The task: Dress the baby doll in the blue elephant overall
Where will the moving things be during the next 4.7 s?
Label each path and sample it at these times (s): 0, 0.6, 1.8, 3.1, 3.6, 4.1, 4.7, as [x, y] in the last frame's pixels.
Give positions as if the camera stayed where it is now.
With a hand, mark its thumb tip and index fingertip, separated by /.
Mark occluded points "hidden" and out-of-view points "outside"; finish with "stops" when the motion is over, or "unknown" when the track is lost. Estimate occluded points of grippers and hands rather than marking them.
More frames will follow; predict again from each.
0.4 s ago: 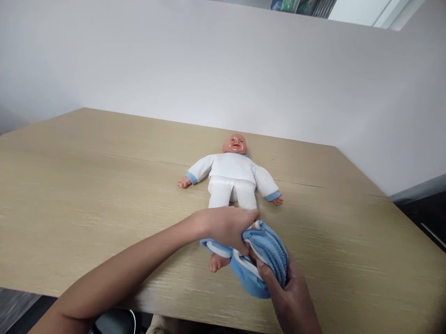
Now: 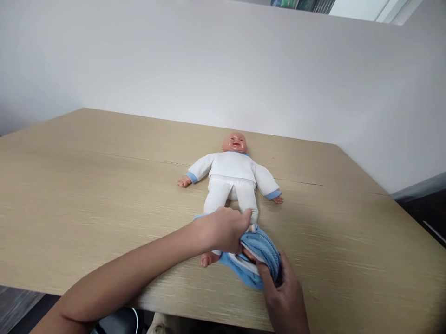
blue elephant overall: [253, 256] [255, 254] [244, 234] [232, 222] [232, 221] [231, 213] [231, 214]
left hand: [240, 252]/[246, 221] [244, 253]/[249, 224] [243, 238]/[238, 224] [209, 215]/[215, 206] [207, 208]/[211, 205] [214, 185]/[212, 188] [216, 191]/[212, 187]
right hand: [259, 256]/[258, 251] [270, 255]/[265, 242] [263, 242]/[260, 230] [259, 211]/[254, 207] [259, 214]/[257, 211] [257, 201]/[255, 200] [252, 193]/[253, 195]

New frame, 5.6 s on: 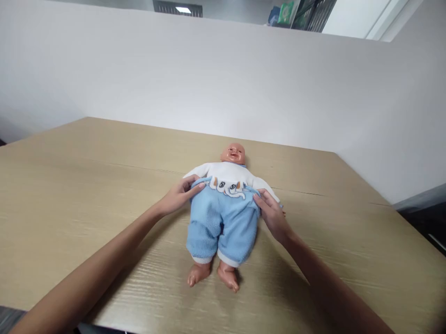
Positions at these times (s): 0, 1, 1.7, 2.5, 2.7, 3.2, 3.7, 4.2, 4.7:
baby doll in white top: [229, 197] [227, 198] [229, 203] stops
blue elephant overall: [224, 217] [222, 218] [227, 224] [226, 226] [225, 224] [228, 226] [228, 229] [228, 228] [229, 225]
left hand: [206, 185]/[202, 190] [201, 199]/[199, 195] [203, 195]/[206, 193] [203, 195]/[206, 194] [203, 187]/[207, 186] [208, 192]/[214, 189] [206, 186]/[203, 192] [202, 180]/[203, 184] [200, 180]/[200, 182]

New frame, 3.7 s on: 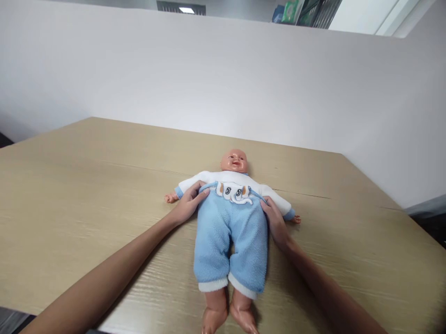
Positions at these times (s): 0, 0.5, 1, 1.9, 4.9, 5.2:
left hand: [209, 189]/[206, 194] [205, 182]/[206, 186] [203, 182]/[204, 183] [204, 186]/[206, 186] unknown
right hand: [260, 199]/[259, 204] [261, 193]/[261, 197] [253, 185]/[256, 188] [201, 183]/[193, 185] [227, 176]/[231, 175] [227, 175]/[230, 174]

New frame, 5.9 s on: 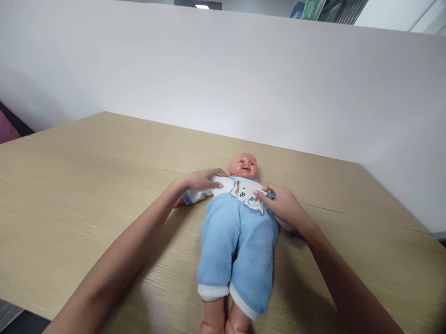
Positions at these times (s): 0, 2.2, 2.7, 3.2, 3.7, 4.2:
left hand: [224, 187]/[228, 179] [266, 189]/[260, 190] [258, 184]/[257, 180] [257, 186]/[258, 182] [261, 187]/[258, 181] [219, 192]/[218, 190]
right hand: [256, 190]/[263, 197] [277, 191]/[272, 198] unknown

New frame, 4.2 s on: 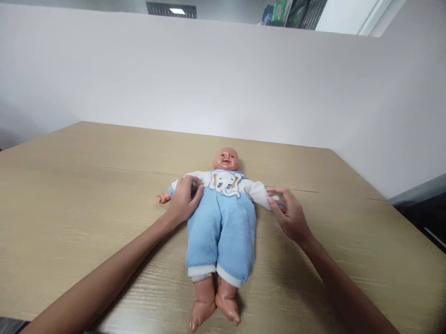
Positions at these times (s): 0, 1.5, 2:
left hand: [202, 185]/[202, 184] [251, 193]/[251, 178] [256, 195]/[263, 184]
right hand: [269, 197]/[267, 191] [271, 208]/[274, 194] [263, 210]/[273, 191]

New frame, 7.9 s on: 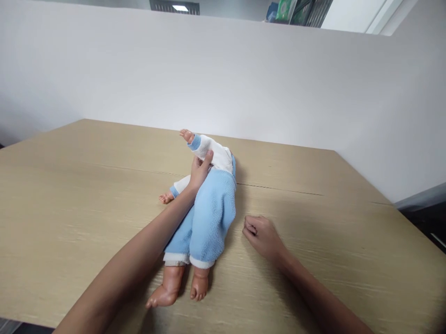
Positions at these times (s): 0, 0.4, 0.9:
baby doll in white top: [213, 192] [219, 196] [228, 203]
blue elephant overall: [207, 216] [214, 221] [223, 228]
left hand: [212, 149]/[210, 148] [225, 153]/[221, 149] [254, 172]/[251, 165]
right hand: [250, 228]/[256, 232] [250, 228]/[258, 231] [262, 203]/[270, 209]

